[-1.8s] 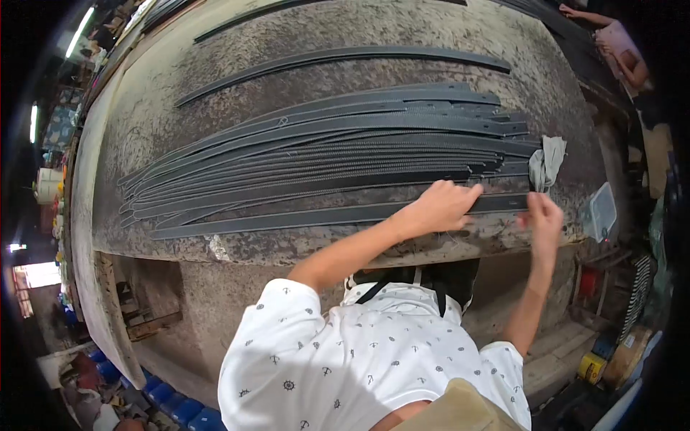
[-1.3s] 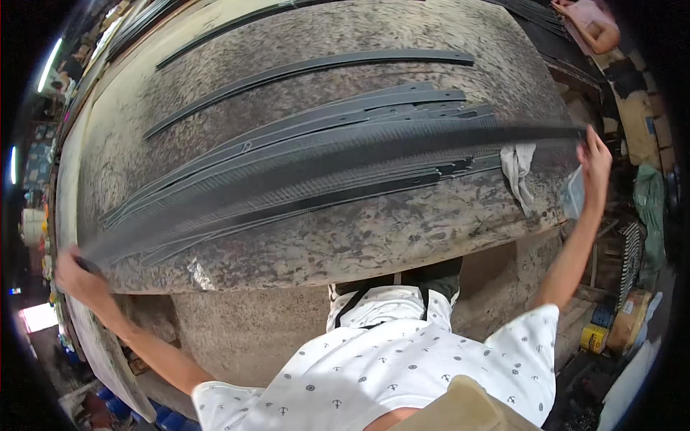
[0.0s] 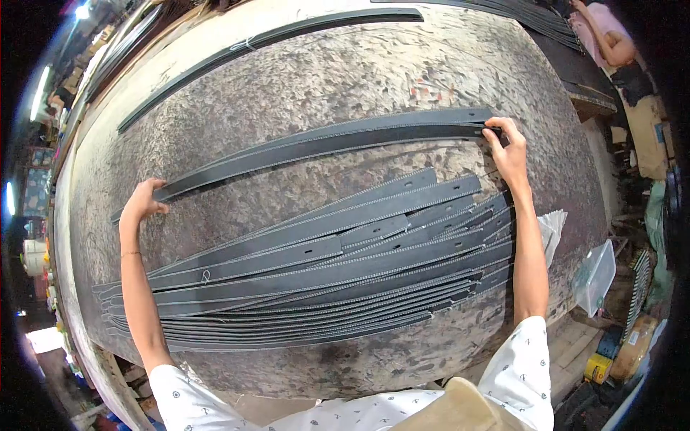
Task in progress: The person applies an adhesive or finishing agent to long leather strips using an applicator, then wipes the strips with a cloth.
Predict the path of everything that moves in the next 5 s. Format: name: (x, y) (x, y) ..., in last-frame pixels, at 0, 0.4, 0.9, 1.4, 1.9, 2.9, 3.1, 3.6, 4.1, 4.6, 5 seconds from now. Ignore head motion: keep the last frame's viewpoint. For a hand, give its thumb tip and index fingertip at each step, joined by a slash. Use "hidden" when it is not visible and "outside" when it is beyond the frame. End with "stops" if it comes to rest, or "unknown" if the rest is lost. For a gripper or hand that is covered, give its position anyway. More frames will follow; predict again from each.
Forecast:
dark stitched leather strip: (323, 145) (313, 151) (324, 150) (318, 153) (357, 143) (328, 141) (278, 152) (253, 155) (240, 171) (237, 168) (223, 266)
thin stack of leather strips: (323, 131) (323, 131) (323, 131) (323, 131) (323, 131) (327, 135) (281, 146) (258, 148) (243, 166) (239, 165) (223, 263)
left hand: (162, 210)/(163, 178) (316, 32)/(304, 12) (319, 33)/(317, 23) (320, 33)/(319, 29) (318, 34)/(317, 26) (241, 188)/(238, 157) (218, 179)/(218, 156) (220, 183)/(219, 155) (145, 207)/(148, 198) (135, 207)/(131, 192) outside
right hand: (485, 132)/(488, 123) (489, 132)/(488, 126) (488, 132)/(488, 126) (487, 134)/(487, 126) (478, 145)/(479, 124) (493, 130)/(489, 103) (483, 124)/(481, 101) (478, 118)/(476, 99) (470, 127)/(459, 102) (473, 137)/(455, 104) (501, 230)/(516, 211)

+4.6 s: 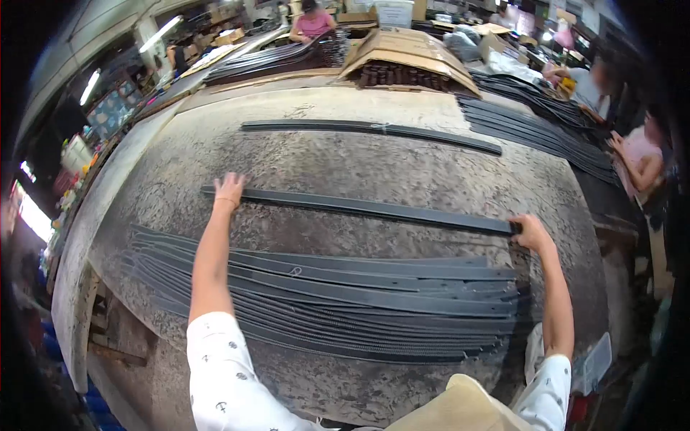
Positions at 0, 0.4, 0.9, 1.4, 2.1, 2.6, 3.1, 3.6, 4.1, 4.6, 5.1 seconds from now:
dark stitched leather strip: (361, 208) (418, 225) stops
thin stack of leather strips: (361, 207) (420, 224) stops
dark stitched leather strip: hidden hidden hidden (331, 356) (307, 351) (339, 346) (341, 383) (311, 358) (357, 372) (373, 372) (377, 396)
gray cloth rag: (535, 350) (535, 350) (535, 350) (535, 350) (535, 350) (535, 350) (535, 350) (535, 350) (535, 350) (530, 348) (519, 350)
left hand: (238, 191)/(243, 178) outside unknown
right hand: (516, 241)/(509, 218) (527, 281)/(536, 267) (510, 403)/(517, 398) (533, 356)/(541, 345) (457, 366)/(469, 347) (474, 384)/(478, 371) (478, 387)/(478, 376) (484, 378)/(484, 365) (501, 371)/(501, 366) (530, 373)/(537, 370) (575, 390)/(579, 383)

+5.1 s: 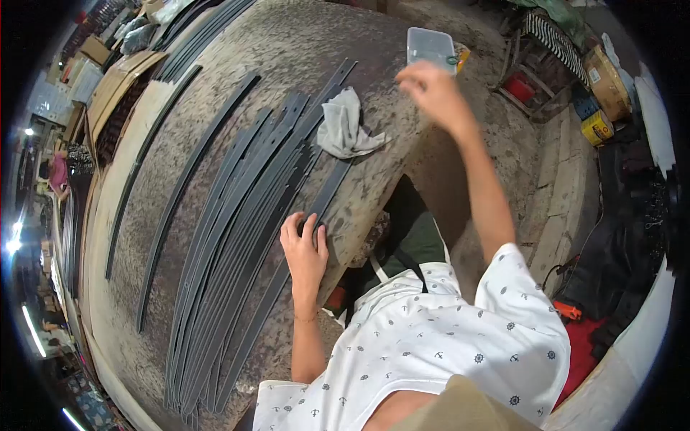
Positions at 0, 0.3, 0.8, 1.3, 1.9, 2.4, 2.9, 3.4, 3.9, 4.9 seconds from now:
dark stitched leather strip: (280, 278) (297, 249) (297, 249) (297, 249) (297, 249) (297, 249) (297, 249) (297, 249) (298, 248) (301, 268)
gray cloth rag: (345, 127) (345, 127) (345, 127) (346, 115) (369, 133) (369, 133) (369, 133) (450, 112) (350, 125) (350, 125)
green incense coil piece: hidden hidden (456, 61) (454, 68) (433, 107) (439, 114) (433, 111) (483, 141) (482, 165) (362, 148)
left hand: (320, 228)/(314, 217) (352, 166)/(346, 158) (352, 148)/(346, 143) (365, 135)/(341, 120) (377, 150)/(370, 135) (375, 148)/(361, 129) (377, 147)/(363, 129) (443, 124)/(446, 109) (351, 151)/(339, 138) (346, 186)/(344, 182)
right hand: (402, 85)/(400, 78) (449, 52)/(445, 45) (450, 59)/(447, 51) (452, 61)/(450, 61) (439, 106)/(433, 104) (443, 112)/(441, 112) (437, 120)/(435, 114) (483, 141)/(483, 138) (486, 165)/(486, 162) (367, 144)/(363, 136)

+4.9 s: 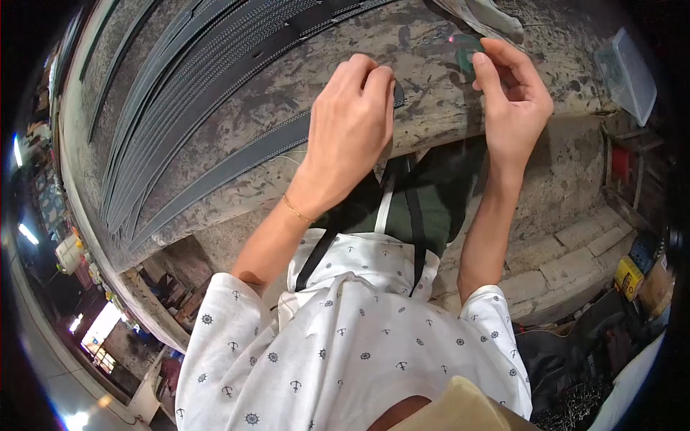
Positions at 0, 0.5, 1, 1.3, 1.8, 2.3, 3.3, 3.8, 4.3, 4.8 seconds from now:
dark stitched leather strip: (248, 156) (251, 154) (255, 154) (254, 153) (230, 169) (230, 169) (230, 169) (230, 169) (231, 173) (240, 161)
gray cloth rag: (480, 15) (480, 15) (480, 15) (480, 15) (480, 15) (403, 58) (300, 72) stops
green incense coil piece: (466, 53) (406, 69) (401, 78) (400, 78) (484, 40) (552, 67) (522, 53) (516, 45) (502, 32) (486, 47)
left hand: (388, 84)/(389, 77) (384, 89)/(382, 79) (384, 90)/(382, 80) (386, 91)/(381, 80) (366, 1)/outside (373, 73)/(381, 56) (308, 216)/(309, 209) (297, 217)/(290, 217) (402, 113)/(404, 95) (399, 108)/(398, 98)
right hand: (479, 54)/(483, 39) (421, 65)/(421, 56) (417, 73)/(419, 66) (417, 74)/(419, 65) (494, 44)/(499, 33) (564, 84)/(566, 77) (539, 65)/(543, 55) (531, 54)/(535, 44) (517, 44)/(520, 34) (502, 58)/(506, 45)

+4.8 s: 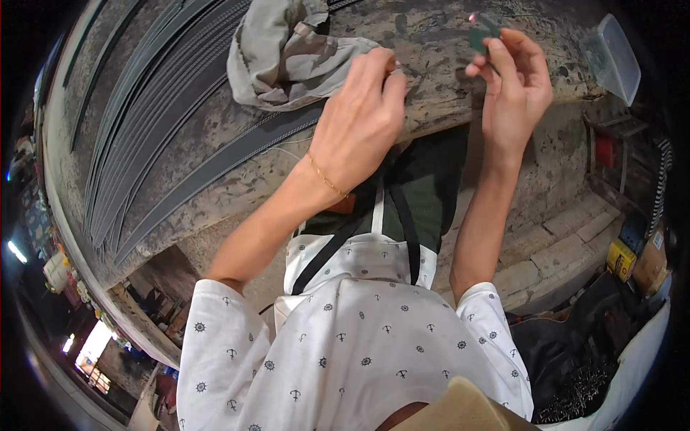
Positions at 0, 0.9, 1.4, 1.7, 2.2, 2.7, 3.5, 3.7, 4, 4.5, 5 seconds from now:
dark stitched leather strip: (232, 152) (243, 143) (249, 137) (256, 132) (257, 131) (255, 132) (258, 132) (256, 131) (253, 134) (247, 138) (247, 140)
green incense coil piece: (483, 33) (458, 77) (436, 81) (419, 90) (448, 78) (441, 81) (421, 88) (416, 90) (420, 88) (430, 86) (423, 89)
right hand: (498, 43)/(501, 31) (467, 79)/(472, 65) (448, 82)/(450, 70) (434, 93)/(437, 84) (457, 79)/(461, 69) (451, 81)/(453, 71) unknown

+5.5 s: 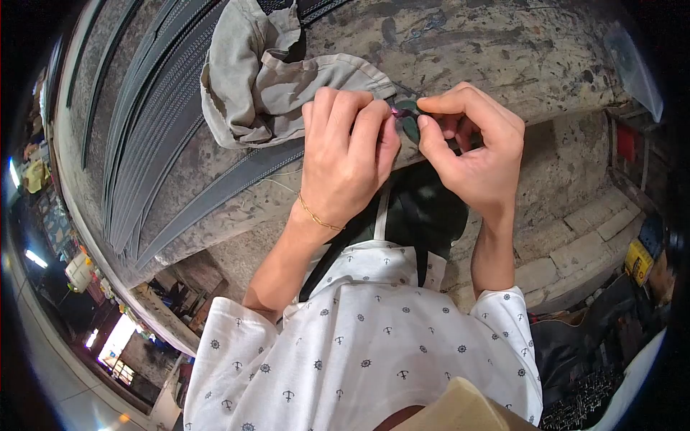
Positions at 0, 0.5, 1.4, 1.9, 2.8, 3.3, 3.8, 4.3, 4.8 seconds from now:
dark stitched leather strip: (236, 178) (234, 178) (206, 195) stops
gray cloth rag: (276, 82) (276, 82) (363, 70) (336, 62) (395, 74) (312, 49) (310, 73) (297, 21) (292, 25)
green incense coil piece: (408, 117) (406, 119) (521, 48) (420, 123) (487, 109) (421, 78) (413, 92) (414, 92) (422, 88)
left hand: (389, 123)/(385, 109) (388, 123)/(386, 110) (341, 131)/(333, 117) (320, 109)/(320, 80) (347, 127)/(368, 92) (286, 89)/(284, 61) (282, 78)/(276, 58) (289, 70)/(276, 58) (281, 70)/(271, 57)
right hand: (427, 119)/(430, 108) (425, 120)/(427, 108) (537, 55)/(541, 41) (432, 113)/(431, 113) (497, 101)/(501, 98) (434, 70)/(435, 67) (423, 82)/(421, 80) (422, 80)/(420, 78) (426, 76)/(433, 75)

